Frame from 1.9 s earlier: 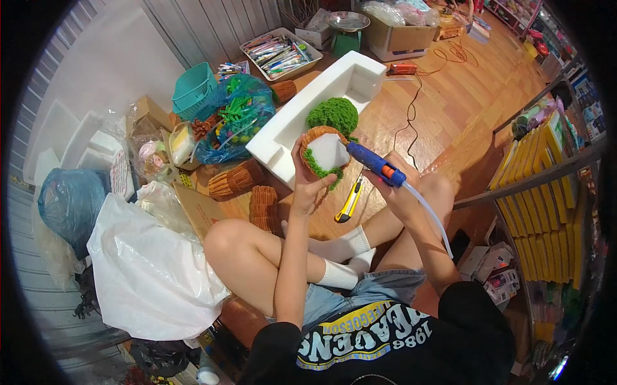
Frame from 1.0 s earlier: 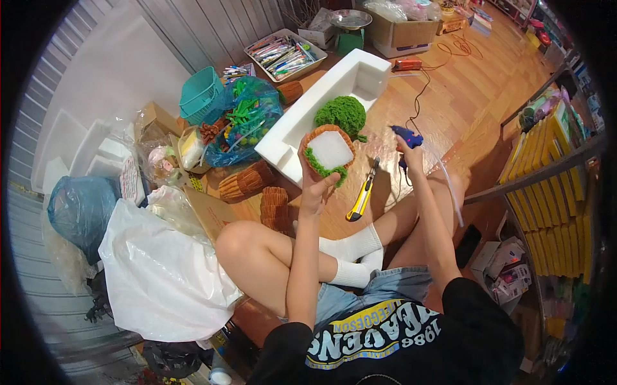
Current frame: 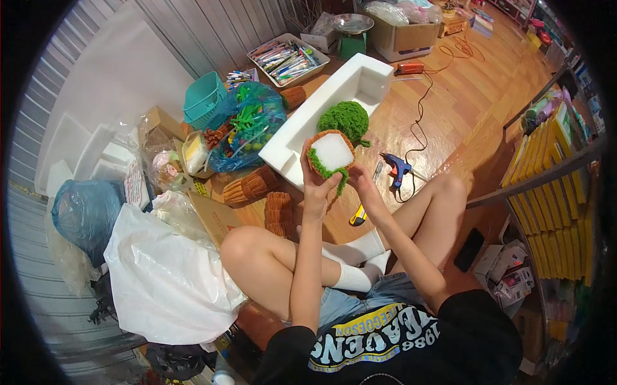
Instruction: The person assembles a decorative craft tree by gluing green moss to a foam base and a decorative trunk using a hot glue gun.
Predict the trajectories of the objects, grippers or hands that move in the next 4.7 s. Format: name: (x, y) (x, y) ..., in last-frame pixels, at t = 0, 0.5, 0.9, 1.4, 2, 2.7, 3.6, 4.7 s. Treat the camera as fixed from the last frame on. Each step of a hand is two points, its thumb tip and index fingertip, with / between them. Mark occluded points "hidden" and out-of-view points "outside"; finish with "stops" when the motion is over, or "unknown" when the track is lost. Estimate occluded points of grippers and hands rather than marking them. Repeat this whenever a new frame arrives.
brown trunk-shaped pot with white foam core: (331, 154) (328, 153) (331, 153) (332, 154) (333, 155) (342, 157) (343, 153) (344, 160)
green moss strand: (331, 174) (341, 173) (344, 170) (344, 171) (347, 172) (348, 177) (343, 175) (341, 181)
right hand: (360, 172)/(350, 165) (349, 185)/(356, 164) (356, 173)/(362, 161) (356, 169)/(362, 158) (346, 173)/(356, 154) (346, 181)/(353, 138) (336, 171)/(362, 139) (336, 175)/(366, 149)

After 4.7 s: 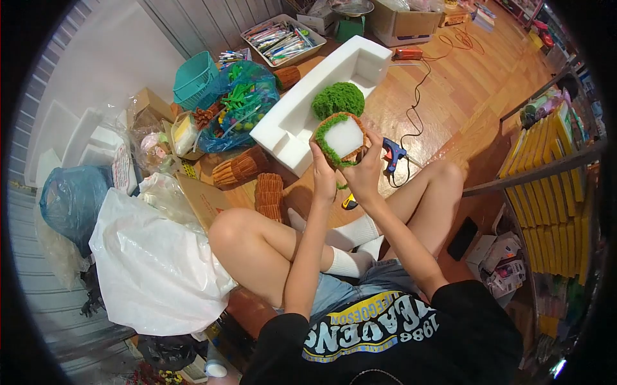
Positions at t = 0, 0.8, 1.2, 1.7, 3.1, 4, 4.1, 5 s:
brown trunk-shaped pot with white foam core: (340, 140) (338, 130) (339, 131) (338, 133) (337, 137) (351, 142) (353, 142) (344, 143)
green moss strand: (336, 162) (344, 150) (346, 148) (348, 148) (347, 151) (354, 144) (355, 142) (346, 165)
left hand: (313, 143)/(325, 128) (333, 143)/(318, 124) (332, 144)/(323, 125) (342, 151)/(327, 124) (342, 154)/(329, 128) (322, 140)/(343, 141) (332, 143)/(318, 124) (334, 147)/(329, 134)
right hand: (332, 155)/(364, 129) (362, 150)/(366, 145) (363, 141)/(365, 135) (360, 147)/(363, 140) (356, 149)/(365, 138) (354, 158)/(358, 123) (355, 158)/(359, 125) (345, 159)/(368, 126)

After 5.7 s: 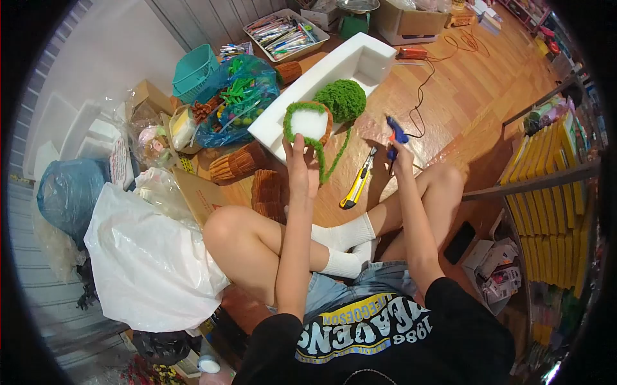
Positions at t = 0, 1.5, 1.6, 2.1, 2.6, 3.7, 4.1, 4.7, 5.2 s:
blue hot glue gun: (397, 133) (376, 161) (377, 159) (377, 146) (373, 133) (404, 127) (388, 135) (397, 144) (397, 144)
left hand: (296, 136)/(298, 123) (313, 144)/(292, 126) (312, 143)/(292, 127) (312, 143)/(291, 126) (311, 143)/(291, 127) (295, 143)/(292, 126) (304, 144)/(292, 127) (309, 144)/(291, 128) (305, 146)/(280, 130)
right hand: (393, 141)/(391, 141) (362, 169)/(381, 166) (364, 168)/(383, 165) (363, 154)/(385, 155) (359, 143)/(375, 140) (397, 122)/(396, 129) (385, 132)/(389, 143) (336, 159)/(335, 148) (332, 169)/(337, 158)

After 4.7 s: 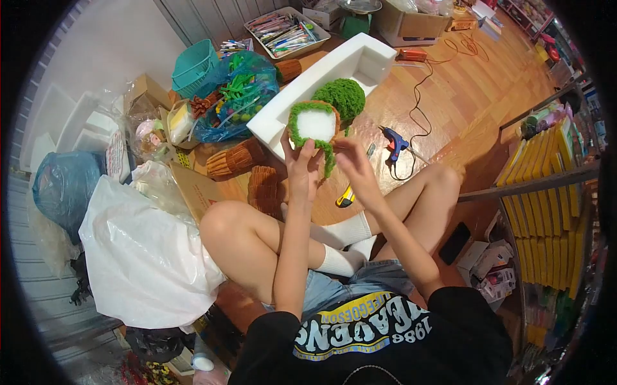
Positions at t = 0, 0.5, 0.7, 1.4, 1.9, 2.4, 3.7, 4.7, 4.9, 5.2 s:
brown trunk-shaped pot with white foam core: (314, 125) (307, 125) (309, 124) (315, 125) (313, 128) (313, 129) (320, 135) (328, 136) (331, 133) (336, 134)
green moss strand: (323, 145) (323, 147) (326, 145) (327, 145) (328, 147) (330, 144) (340, 142) (343, 145) (344, 146) (346, 151)
left hand: (310, 141)/(291, 124) (305, 142)/(281, 125) (305, 141)/(281, 123) (309, 141)/(291, 121) (321, 147)/(297, 121) (327, 148)/(302, 123) (335, 152)/(304, 122) (338, 152)/(319, 127) (340, 154)/(313, 120) (343, 160)/(319, 119)
right hand: (336, 155)/(334, 145) (332, 165)/(336, 155) (338, 153)/(346, 137) (339, 141)/(358, 136) (335, 147)/(353, 140) (339, 145)/(348, 135) (348, 143)/(351, 127) (337, 160)/(343, 116) (334, 160)/(351, 119) (336, 160)/(357, 121)

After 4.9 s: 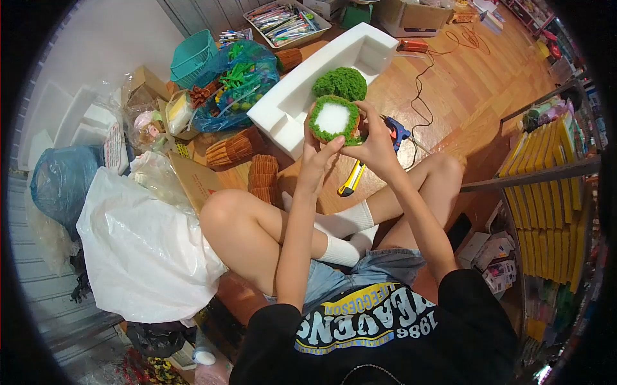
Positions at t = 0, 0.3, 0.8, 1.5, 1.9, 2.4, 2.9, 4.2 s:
brown trunk-shaped pot with white foam core: (335, 119) (340, 120) (344, 131) (344, 141) (339, 123) (338, 125) (339, 131) (341, 135)
green moss strand: (347, 133) (349, 138) (352, 149) (358, 123) (348, 135) (345, 141) (346, 150) (347, 155)
left hand: (343, 140)/(316, 107) (347, 146)/(322, 105) (325, 129)/(308, 100) (284, 126)/(288, 129) (293, 127)/(306, 124) (308, 124)/(289, 112) (299, 111)/(289, 99) (330, 122)/(321, 107)
right hand: (338, 146)/(354, 106) (339, 147)/(360, 108) (343, 153)/(363, 112) (351, 140)/(350, 128) (338, 146)/(353, 104) (336, 148)/(352, 106) (337, 152)/(354, 112) (339, 158)/(354, 114)

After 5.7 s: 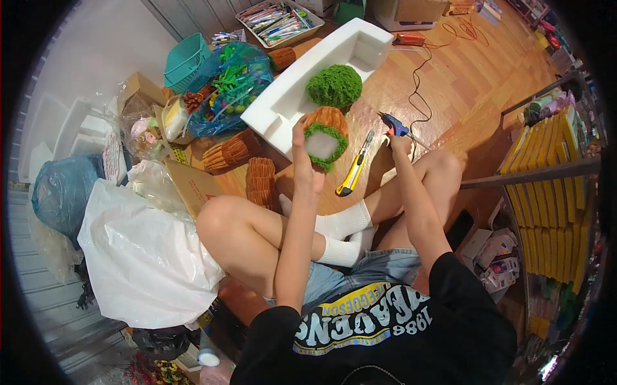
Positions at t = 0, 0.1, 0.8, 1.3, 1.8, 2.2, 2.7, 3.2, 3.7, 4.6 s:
blue hot glue gun: (395, 126) (396, 125) (417, 112) (381, 147) (383, 145) (388, 143) (401, 107) (393, 117) (392, 129) (392, 129)
green moss strand: (329, 162) (328, 161) (329, 141) (327, 138) (327, 138) (330, 136) (331, 159) (331, 160) (333, 165) (324, 161)
left hand: (294, 126)/(310, 114) (302, 125)/(308, 114) (335, 135)/(302, 115) (335, 137)/(299, 114) (332, 138)/(301, 113) (334, 137)/(299, 114) (329, 137)/(301, 118) (318, 130)/(299, 117) (324, 136)/(308, 121) (292, 130)/(304, 121)
right hand: (392, 135)/(406, 140) (387, 133)/(399, 137) (404, 124)/(398, 128) (370, 162)/(390, 148) (370, 159)/(392, 150) (375, 156)/(397, 146) (394, 103)/(392, 107) (385, 115)/(380, 118) (333, 134)/(328, 121) (333, 139)/(333, 118)

